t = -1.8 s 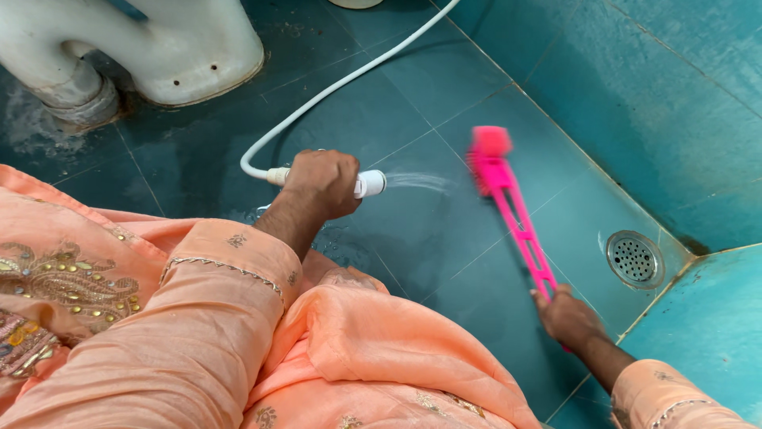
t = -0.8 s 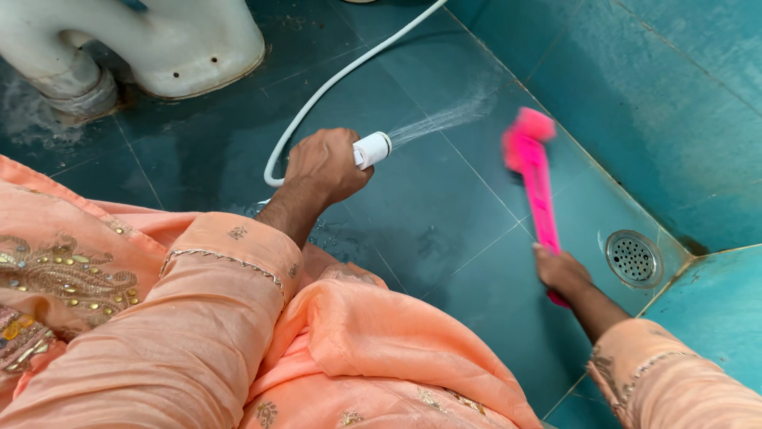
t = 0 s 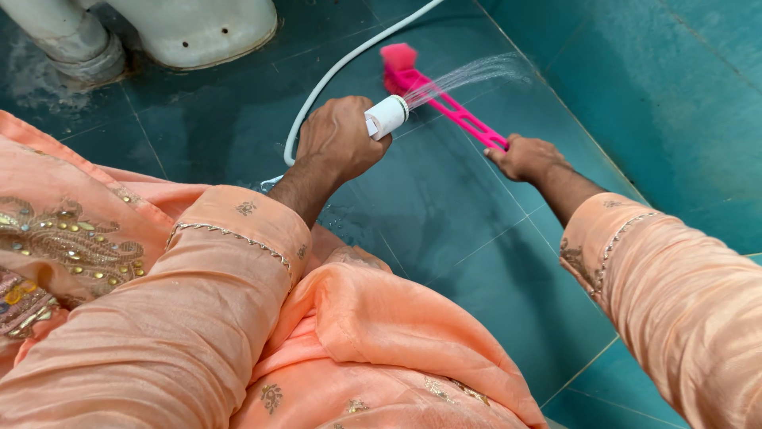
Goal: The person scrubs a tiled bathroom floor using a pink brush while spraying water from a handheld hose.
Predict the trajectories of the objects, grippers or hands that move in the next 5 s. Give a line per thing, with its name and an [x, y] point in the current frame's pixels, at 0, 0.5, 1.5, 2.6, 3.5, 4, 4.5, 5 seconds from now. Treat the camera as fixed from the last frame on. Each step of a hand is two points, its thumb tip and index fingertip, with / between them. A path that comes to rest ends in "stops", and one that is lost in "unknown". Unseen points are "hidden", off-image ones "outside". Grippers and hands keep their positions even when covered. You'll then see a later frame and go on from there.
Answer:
pink scrub brush: [441, 101] [475, 129] [542, 198] [527, 212] [577, 221] [492, 224] [598, 230] [586, 231]
white handheld sprayer with hose: [380, 119] [383, 125] [388, 133] [393, 143] [388, 151] [393, 159] stops
left hand: [382, 139]/[372, 126] [383, 145]/[374, 133] [386, 153]/[379, 136] [388, 159]/[383, 145] [382, 168]/[378, 151] [384, 172]/[381, 159] stops
right hand: [488, 150]/[513, 152] [476, 190]/[498, 196] [518, 258]/[542, 271] [495, 280]/[519, 289] [530, 264]/[552, 281] [490, 325]/[514, 332] [549, 277]/[572, 294] [549, 291]/[573, 305]

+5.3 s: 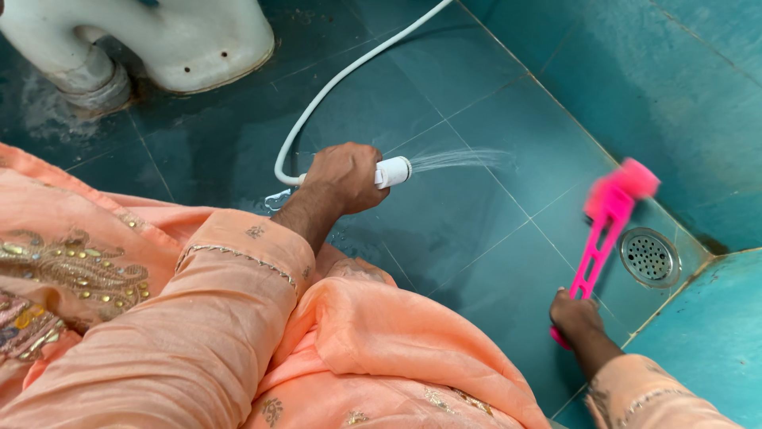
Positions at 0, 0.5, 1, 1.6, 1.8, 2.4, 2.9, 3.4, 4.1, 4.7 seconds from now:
pink scrub brush: [604, 238] [500, 253] [493, 232] [447, 158] [429, 145] [467, 144] [434, 127] [450, 114] [458, 114] [480, 132]
right hand: [558, 286]/[584, 304] [520, 338]/[526, 355] [524, 334]/[522, 341] [464, 230]/[487, 225] [474, 213]/[497, 208] [466, 214]/[491, 202] [464, 186]/[481, 172] [477, 174]/[496, 165] [502, 172]/[517, 168] [505, 197]/[524, 196]

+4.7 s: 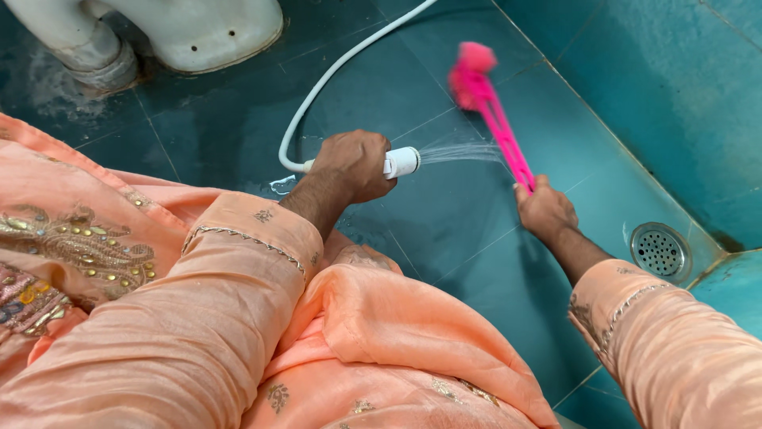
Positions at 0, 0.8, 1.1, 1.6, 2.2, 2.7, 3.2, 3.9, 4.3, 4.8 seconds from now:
pink scrub brush: [494, 117] [379, 128] [425, 101] [403, 123] [408, 159] [496, 204] [475, 188] [416, 201] [529, 190] [472, 166]
right hand: [518, 185]/[537, 185] [445, 192]/[459, 179] [450, 164]/[468, 158] [441, 190]/[458, 189] [468, 216]/[486, 211] [490, 297]/[507, 307] [498, 284]/[519, 290] [469, 287]/[491, 285] [522, 277]/[548, 291] [467, 259]/[488, 246]

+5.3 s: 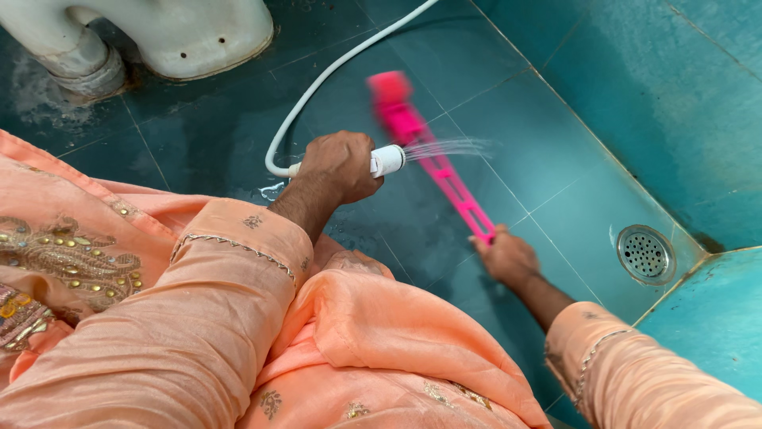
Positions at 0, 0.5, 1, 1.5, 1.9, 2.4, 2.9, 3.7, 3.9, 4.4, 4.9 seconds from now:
pink scrub brush: [429, 157] [510, 160] [384, 183] [552, 157] [404, 180] [469, 157] [469, 162] [554, 185] [513, 175] [378, 190] [562, 187]
right hand: [473, 239]/[498, 238] [476, 237]/[485, 244] [433, 235]/[453, 228] [494, 210]/[503, 229] [432, 281]/[447, 266] [480, 244]/[505, 241] [451, 249]/[478, 239] [509, 255]/[528, 264] [476, 251]/[499, 255] [437, 268]/[453, 250] [509, 256]/[520, 270]

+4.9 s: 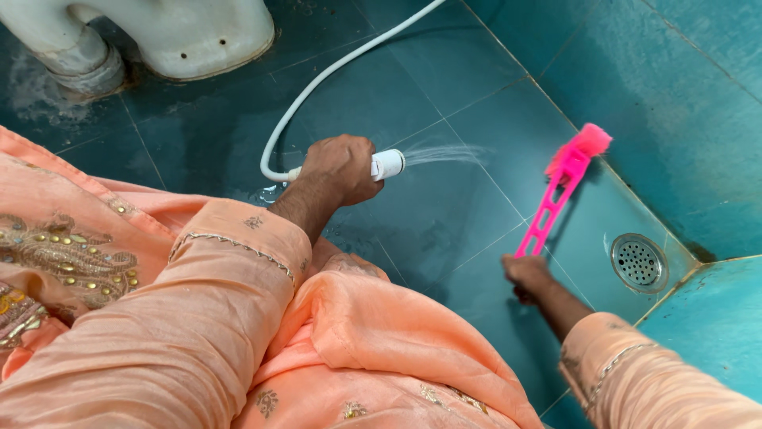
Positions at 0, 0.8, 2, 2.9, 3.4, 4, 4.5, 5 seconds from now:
pink scrub brush: [558, 193] [427, 173] [475, 170] [376, 199] [533, 174] [373, 203] [535, 185] [362, 208]
right hand: [506, 261]/[517, 275] [464, 264]/[487, 258] [489, 255]/[509, 259] [424, 264]/[439, 251] [489, 243]/[514, 251] [418, 266]/[437, 256] [497, 263]/[523, 268] [395, 272]/[417, 264]

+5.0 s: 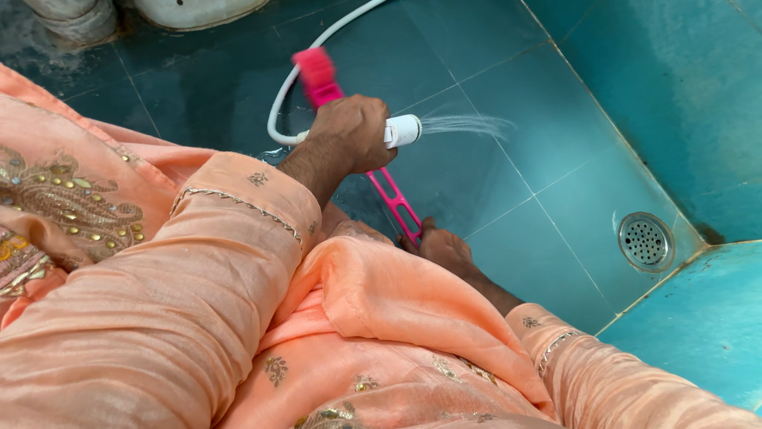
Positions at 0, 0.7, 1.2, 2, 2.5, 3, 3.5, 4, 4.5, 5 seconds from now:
pink scrub brush: [375, 174] [578, 158] [364, 176] [544, 154] [363, 179] [557, 147] [422, 151] [423, 141] [534, 144] [509, 148]
right hand: [407, 241]/[428, 235] [529, 226]/[558, 231] [411, 250]/[424, 232] [498, 232]/[527, 232] [398, 242]/[419, 228] [527, 224]/[551, 231] [437, 249]/[454, 235] [459, 218]/[481, 212] [494, 223]/[515, 229] [487, 244]/[516, 241]

